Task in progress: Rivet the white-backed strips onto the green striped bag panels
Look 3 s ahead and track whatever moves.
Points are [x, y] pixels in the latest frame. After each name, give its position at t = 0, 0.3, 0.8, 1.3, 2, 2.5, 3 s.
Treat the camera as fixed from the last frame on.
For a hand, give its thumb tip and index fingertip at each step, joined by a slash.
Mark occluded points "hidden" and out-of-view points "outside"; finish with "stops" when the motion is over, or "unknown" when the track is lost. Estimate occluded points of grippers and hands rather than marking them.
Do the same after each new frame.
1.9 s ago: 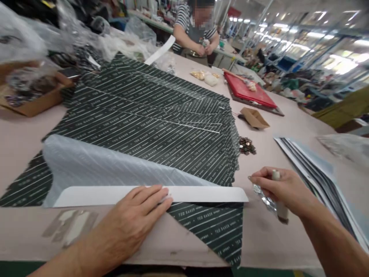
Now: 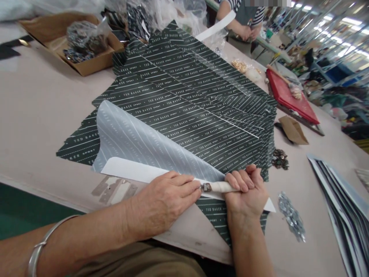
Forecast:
white-wrapped metal hand tool: [226, 187] [225, 186] [224, 187] [221, 187] [224, 193] [193, 169] [251, 188]
green striped panel with white strip: [167, 164] [166, 163] [164, 162] [166, 162] [164, 160] [159, 164] [165, 166]
left hand: [192, 201]/[202, 194] [193, 201]/[202, 193] [193, 201]/[202, 191] [193, 200]/[202, 194] [193, 202]/[200, 194] [184, 196]/[195, 197] [189, 199]/[190, 199]
right hand: [261, 163]/[253, 169] [257, 164]/[252, 169] [254, 167]/[251, 170] [267, 170]/[257, 174] [223, 183]/[205, 185] [173, 154]/[166, 164] [249, 155]/[230, 166]

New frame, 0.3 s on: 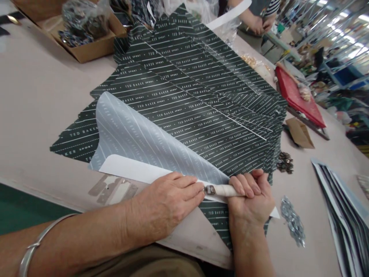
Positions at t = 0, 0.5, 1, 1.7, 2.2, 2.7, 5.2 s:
white-wrapped metal hand tool: [229, 190] [228, 190] [229, 194] [237, 204] [202, 175] [275, 206] hidden
green striped panel with white strip: [170, 164] [167, 162] [169, 163] [167, 161] [156, 169] [164, 174] outside
left hand: [196, 205]/[205, 196] [196, 205]/[206, 194] [197, 204]/[205, 197] [196, 206]/[203, 197] [186, 198]/[198, 199] [191, 202]/[193, 202] unknown
right hand: [266, 169]/[260, 174] [262, 171]/[259, 175] [282, 179]/[272, 184] [236, 193]/[214, 193] [180, 157]/[171, 167] [272, 166]/[248, 177] [367, 229]/outside

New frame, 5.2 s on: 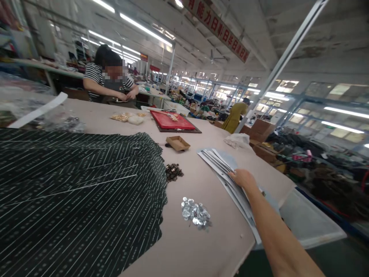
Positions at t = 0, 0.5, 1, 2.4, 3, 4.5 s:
white-wrapped metal hand tool: hidden hidden [182, 177] [179, 246] [137, 247] outside
green striped panel with white strip: [234, 175] [219, 188] stops
green striped panel with white strip: [75, 227] [75, 227] outside [43, 274] outside outside
small dark metal stud: hidden hidden hidden [157, 229] [119, 245] outside
right hand: [229, 175]/[232, 172] [176, 184]/[176, 184] [173, 184]/[179, 187] [155, 229]/[162, 235] [117, 251]/[124, 252] outside

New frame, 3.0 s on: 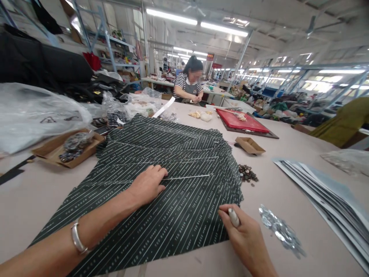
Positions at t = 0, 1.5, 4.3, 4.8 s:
white-wrapped metal hand tool: [234, 219] [219, 266] [276, 202] [272, 199]
green striped panel with white strip: [147, 219] outside hidden hidden
small dark metal stud: [219, 209] [191, 255] hidden hidden
left hand: [160, 186]/[165, 178] [181, 272]/[177, 260] unknown
right hand: [221, 212]/[220, 215] [196, 258]/[192, 264] [268, 205]/[266, 206] [261, 203]/[266, 207]

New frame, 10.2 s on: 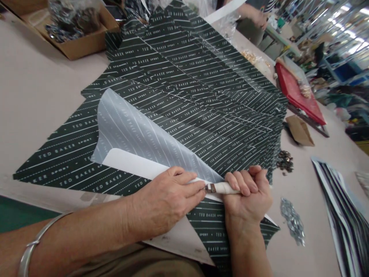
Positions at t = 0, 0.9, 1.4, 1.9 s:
white-wrapped metal hand tool: [229, 188] [253, 198] [220, 172] [242, 186]
right hand: [267, 166]/[258, 170] [255, 182]/[238, 184] [196, 155]/[185, 165] [230, 166]/[217, 174]

